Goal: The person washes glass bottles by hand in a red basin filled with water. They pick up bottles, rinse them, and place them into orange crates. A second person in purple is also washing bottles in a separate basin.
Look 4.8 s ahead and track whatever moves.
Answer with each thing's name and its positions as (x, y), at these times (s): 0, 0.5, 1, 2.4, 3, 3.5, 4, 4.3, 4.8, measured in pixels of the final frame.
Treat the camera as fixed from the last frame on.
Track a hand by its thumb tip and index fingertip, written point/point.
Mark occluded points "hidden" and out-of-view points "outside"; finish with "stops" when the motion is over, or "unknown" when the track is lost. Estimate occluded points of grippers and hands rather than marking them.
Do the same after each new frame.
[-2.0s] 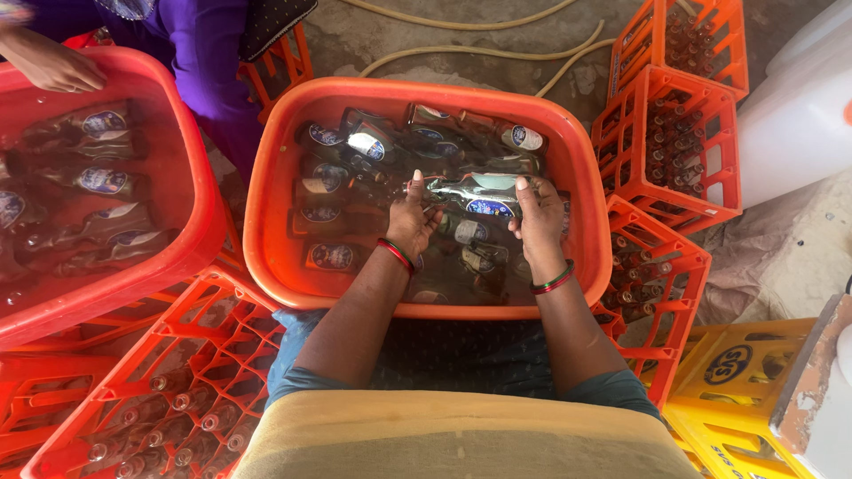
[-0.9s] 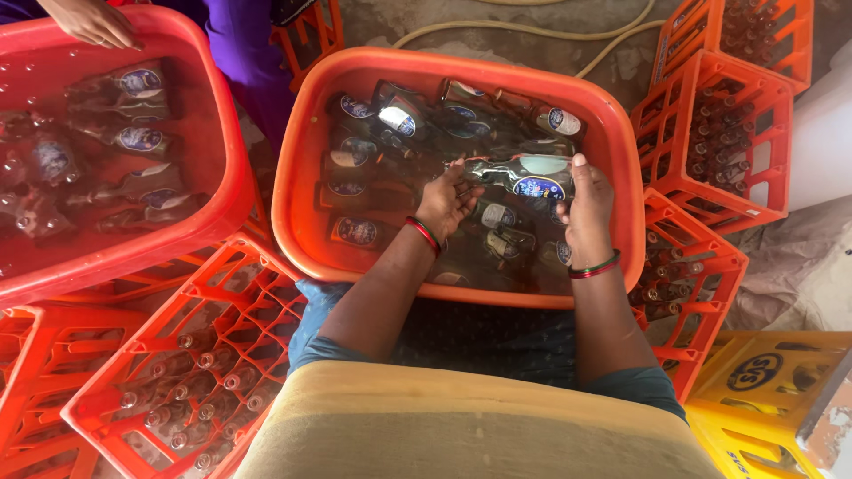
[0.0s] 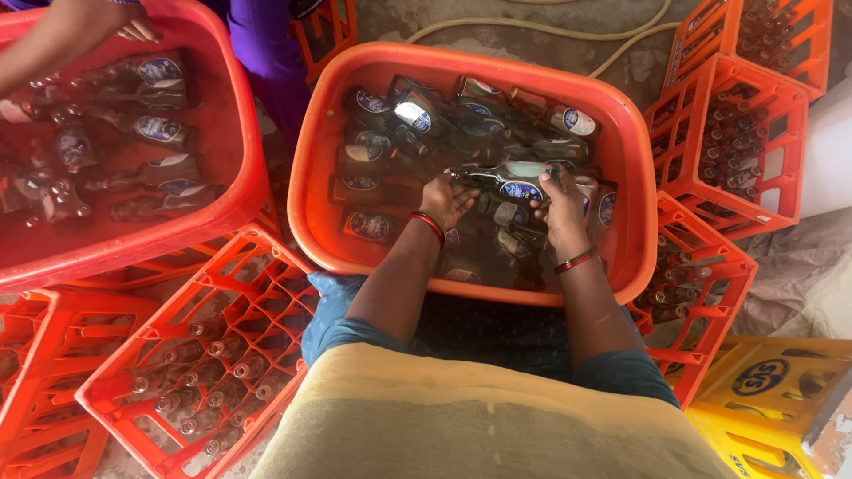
glass bottle with blue label: (513, 181) (505, 183) (530, 175) (535, 156) (523, 156) (719, 189) (678, 269) hidden hidden
glass bottle with blue label: (373, 188) (373, 188) (373, 188) (373, 188) (373, 188) (373, 188) (373, 188) (379, 185) (389, 182)
left hand: (445, 172)/(456, 175) (445, 158)/(456, 165) (469, 151)/(470, 157) (464, 150)/(495, 168) (501, 131)/(485, 118) (697, 214)/(716, 144) (497, 196)/(487, 178) (406, 184)/(389, 167) (384, 187)/(380, 186)
right hand: (542, 174)/(545, 163) (538, 183)/(535, 174) (571, 165)/(561, 163) (539, 157)/(583, 124) (534, 191)/(565, 153) (705, 202)/(751, 175) (670, 261)/(689, 264) (609, 268)/(625, 268) (670, 211)/(676, 203)

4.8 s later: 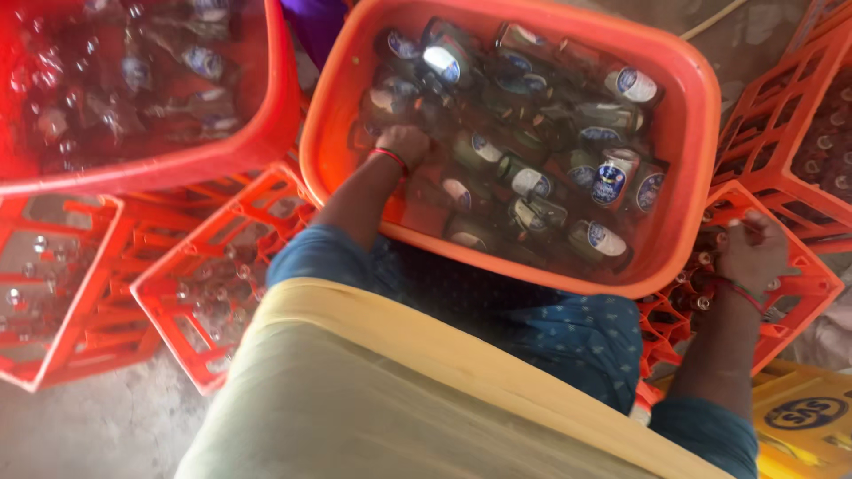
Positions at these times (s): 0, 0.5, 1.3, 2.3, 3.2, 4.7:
glass bottle with blue label: (419, 143) (430, 142) (529, 143) (522, 157) (529, 163) (514, 155)
left hand: (419, 150)/(416, 149) (419, 148)/(422, 135) (474, 113)/(470, 115) (477, 137)/(479, 128) (469, 124)/(475, 126) (462, 102)/(466, 113)
right hand: (740, 222)/(751, 214) (645, 171)/(652, 157) (572, 138)/(563, 140) (590, 154)/(573, 158) (587, 146)/(577, 153) (575, 150)/(566, 156)

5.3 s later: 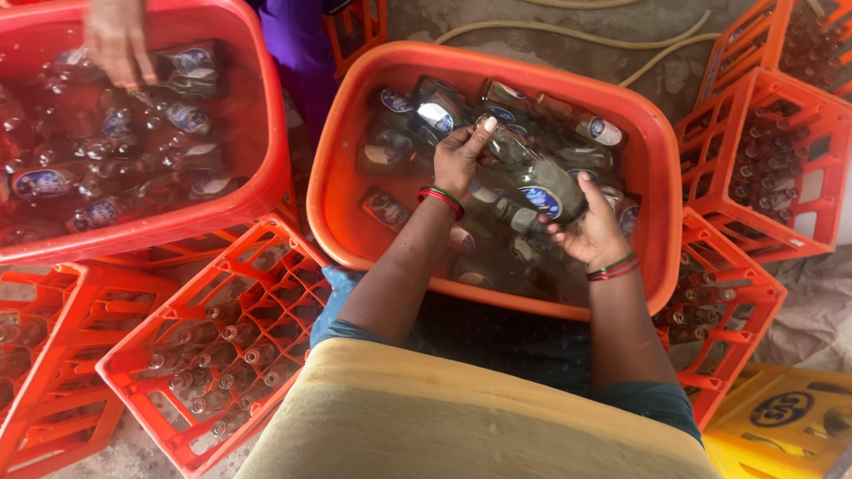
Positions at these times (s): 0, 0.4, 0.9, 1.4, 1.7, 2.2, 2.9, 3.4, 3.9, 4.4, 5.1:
glass bottle with blue label: (535, 176) (543, 170) (547, 162) (549, 162) (547, 162) (548, 163) (553, 162) (554, 162) (555, 162) (555, 163) (565, 169)
left hand: (489, 123)/(488, 139) (472, 129)/(480, 141) (491, 141)/(494, 150) (492, 143)/(494, 150) (491, 143)/(494, 152) (491, 142)/(494, 156) (493, 143)/(497, 152) (495, 143)/(499, 155) (496, 144)/(500, 156) (497, 146)/(500, 157) (498, 150)/(509, 168)
right hand: (584, 173)/(548, 190) (606, 165)/(581, 173) (595, 165)/(592, 178) (597, 163)/(591, 174) (596, 163)/(593, 177) (598, 163)/(597, 174) (599, 162)/(600, 173) (600, 162)/(601, 171) (601, 162)/(602, 171) (601, 163)/(603, 172) (602, 168)/(613, 164)

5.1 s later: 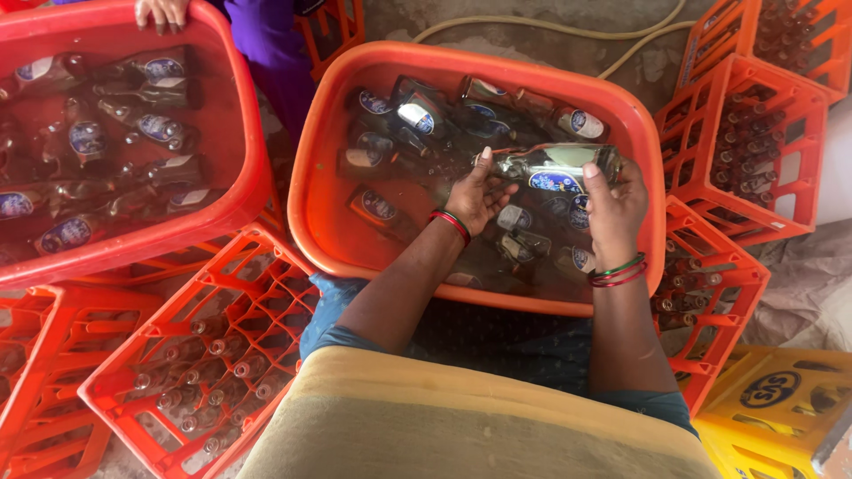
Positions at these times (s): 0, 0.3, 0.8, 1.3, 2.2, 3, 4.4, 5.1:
glass bottle with blue label: (552, 168) (551, 174) (505, 178) (485, 184) (490, 177) (526, 172) stops
left hand: (485, 150)/(496, 167) (480, 149)/(504, 168) (453, 157)/(458, 164) (437, 171)/(440, 179) (452, 155)/(448, 156) (465, 151)/(474, 166) (465, 149)/(498, 172) (479, 144)/(505, 154)
right hand: (589, 165)/(599, 162) (571, 177)/(592, 156) (546, 174)/(541, 175) (521, 187)/(516, 186) (536, 182)/(521, 186) (577, 162)/(581, 153) (541, 166)/(568, 141) (536, 171)/(563, 148)

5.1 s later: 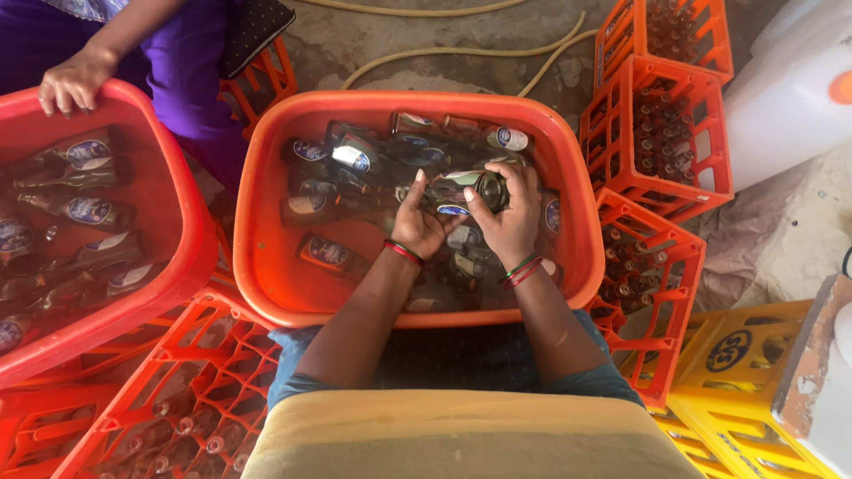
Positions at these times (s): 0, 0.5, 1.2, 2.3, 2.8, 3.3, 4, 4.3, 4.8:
glass bottle with blue label: (459, 192) (479, 178) (716, 177) hidden hidden hidden hidden hidden hidden
glass bottle with blue label: (335, 257) (335, 257) (335, 257) (335, 257) (350, 245) (363, 234) (380, 209) (375, 209) (335, 244)
left hand: (416, 173)/(443, 177) (492, 197)/(471, 156) (554, 209)/(549, 178) (315, 223)/(299, 219) (307, 271)/(293, 255) (373, 240)/(365, 206) (376, 184)/(327, 155) (362, 176)/(322, 160) (334, 189)/(306, 163)
right hand: (467, 193)/(487, 168) (503, 188)/(523, 149) (748, 183)/(776, 170) (591, 258)/(607, 252) unknown

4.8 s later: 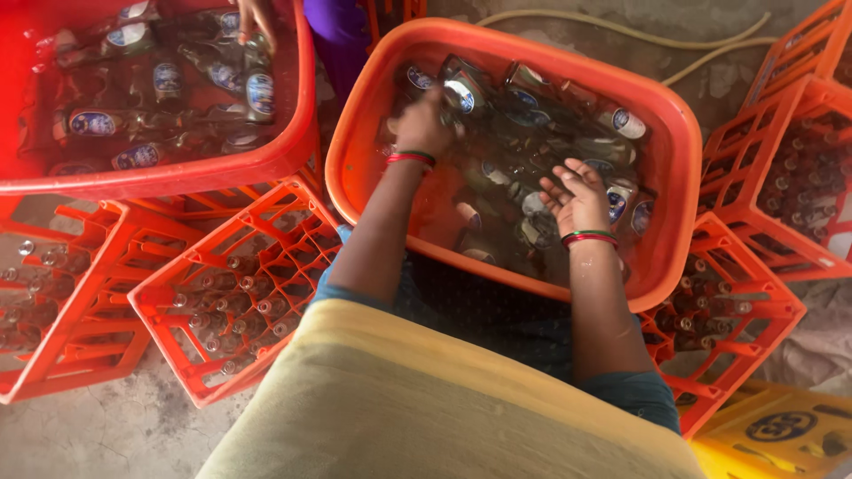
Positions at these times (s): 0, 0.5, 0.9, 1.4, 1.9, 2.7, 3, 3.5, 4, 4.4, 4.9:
glass bottle with blue label: (452, 180) (405, 202) stops
glass bottle with blue and white label: (418, 126) (418, 126) (422, 130) (428, 135) (433, 140) (549, 150) (565, 166) (571, 171) (543, 169) (626, 174) (586, 171)
left hand: (460, 126)/(444, 91) (456, 203)/(465, 165) (426, 132)/(425, 123) (434, 154)/(439, 134) (430, 168)/(442, 131) (529, 131)/(482, 108) (489, 131)/(496, 143) (497, 144)/(502, 152) (498, 123)/(494, 128) (560, 135)/(563, 134) (542, 137)/(539, 134)
right hand: (568, 176)/(572, 162) (591, 172)/(593, 158) (595, 177)/(595, 165) (594, 179)/(592, 167) (591, 176)/(590, 167) (560, 178)/(584, 151) (585, 173)/(605, 156) (599, 167)/(617, 155) (593, 164)/(598, 162) (623, 157)/(604, 161) (651, 162)/(627, 169)

